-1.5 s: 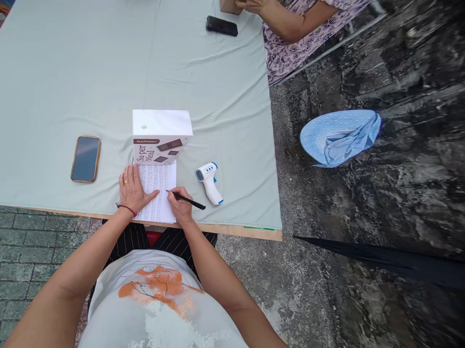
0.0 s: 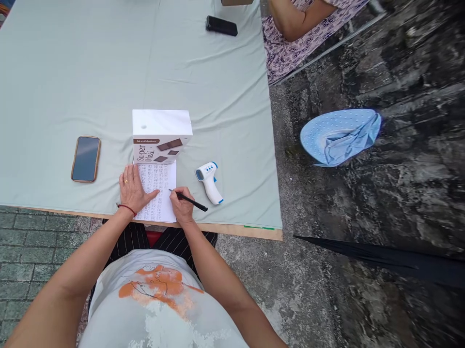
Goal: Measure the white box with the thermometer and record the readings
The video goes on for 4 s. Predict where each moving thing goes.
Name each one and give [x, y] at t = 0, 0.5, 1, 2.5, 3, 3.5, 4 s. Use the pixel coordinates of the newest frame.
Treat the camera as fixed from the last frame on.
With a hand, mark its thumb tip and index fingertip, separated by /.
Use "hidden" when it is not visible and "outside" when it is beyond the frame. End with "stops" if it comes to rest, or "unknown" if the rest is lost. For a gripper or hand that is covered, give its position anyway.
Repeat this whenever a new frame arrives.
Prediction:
white Super Meal box: [161, 137] [158, 138] [145, 139] [148, 146] [147, 145] [145, 133] [150, 134]
white and blue infrared thermometer: [209, 181] [209, 181] [202, 172] [170, 150] [213, 172] [201, 177] [205, 183]
black pen: [190, 200] [177, 189] stops
left hand: [158, 190]/[136, 165] [145, 161]/[133, 138] [134, 155]/[132, 148] [134, 162]/[133, 153] [134, 162]/[132, 148] [135, 157]/[122, 138] [138, 163]/[120, 144]
right hand: [174, 192]/[173, 194] [187, 182]/[176, 174] [196, 178]/[199, 178] [164, 156]/[161, 161] [199, 187]/[196, 179] [196, 186]/[206, 177] [179, 180]/[177, 172]

